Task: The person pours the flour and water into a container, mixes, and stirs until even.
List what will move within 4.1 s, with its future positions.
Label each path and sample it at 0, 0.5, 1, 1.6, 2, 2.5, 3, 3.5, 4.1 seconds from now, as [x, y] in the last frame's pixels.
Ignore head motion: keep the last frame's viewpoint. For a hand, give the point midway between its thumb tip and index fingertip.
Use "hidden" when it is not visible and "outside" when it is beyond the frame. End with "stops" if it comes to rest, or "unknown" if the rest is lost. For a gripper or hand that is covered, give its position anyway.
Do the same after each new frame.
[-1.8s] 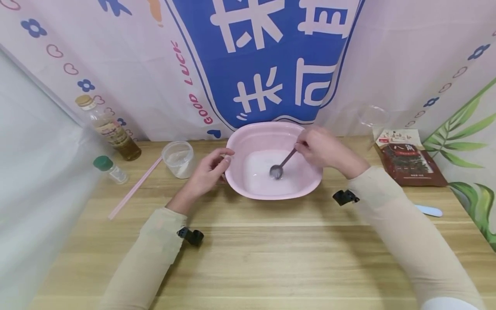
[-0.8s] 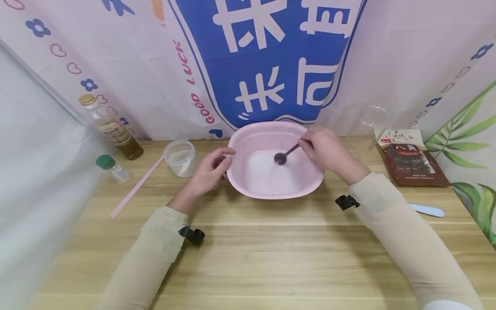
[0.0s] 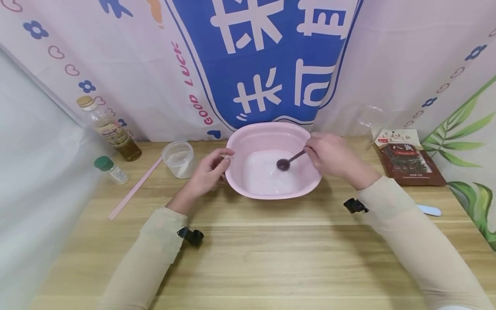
dark brown long-handled spoon: [296, 157] [283, 166] [293, 152] [287, 175] [286, 151] [277, 170] [290, 147] [265, 161] [286, 161]
right hand: [297, 151] [288, 160] [297, 151] [288, 165] [288, 148] [277, 160] [289, 143] [268, 154] [287, 153]

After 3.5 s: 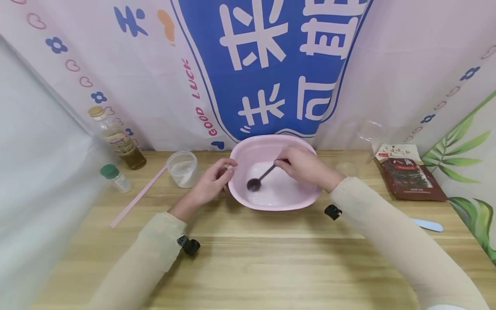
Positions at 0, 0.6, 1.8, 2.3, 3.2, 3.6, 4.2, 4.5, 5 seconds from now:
dark brown long-handled spoon: [267, 171] [288, 172] [272, 163] [299, 162] [306, 163] [284, 173] [291, 163] [288, 179] [283, 166]
right hand: [271, 165] [289, 164] [275, 161] [298, 160] [301, 163] [284, 171] [289, 164] [287, 175] [283, 164]

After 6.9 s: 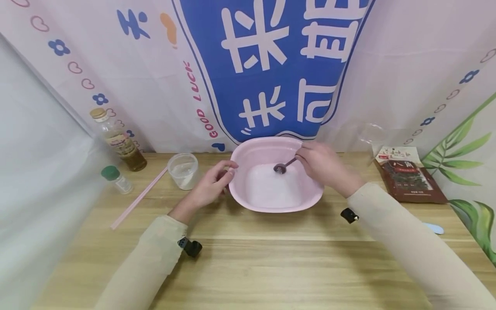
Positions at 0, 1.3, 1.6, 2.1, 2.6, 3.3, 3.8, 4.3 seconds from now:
dark brown long-handled spoon: [291, 161] [320, 171] [340, 172] [370, 192] [358, 215] [347, 224] stops
right hand: [289, 159] [327, 175] [354, 182] [383, 200] [367, 219] [356, 240] [354, 241] unknown

